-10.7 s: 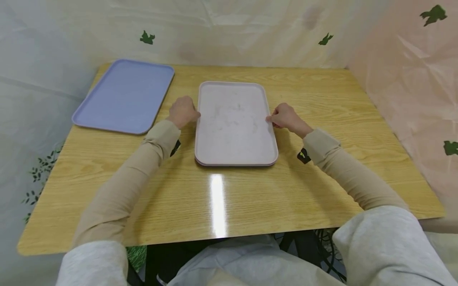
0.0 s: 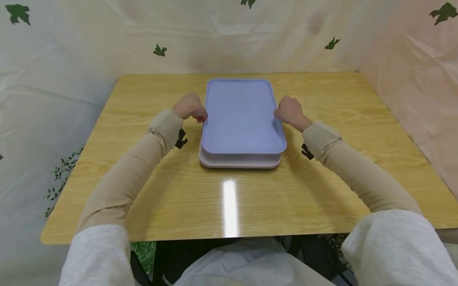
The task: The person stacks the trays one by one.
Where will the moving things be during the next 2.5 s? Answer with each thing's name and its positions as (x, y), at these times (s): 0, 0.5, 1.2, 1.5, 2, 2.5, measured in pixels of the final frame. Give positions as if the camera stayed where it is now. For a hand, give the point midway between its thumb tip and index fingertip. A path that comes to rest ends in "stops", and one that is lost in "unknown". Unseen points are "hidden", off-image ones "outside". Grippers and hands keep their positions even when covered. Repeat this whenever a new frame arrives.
blue tray: (242, 114) (242, 119) (242, 123) (242, 124) (241, 125) hidden
left hand: (203, 119) (203, 124) (202, 128) stops
right hand: (282, 112) (283, 117) (283, 121) stops

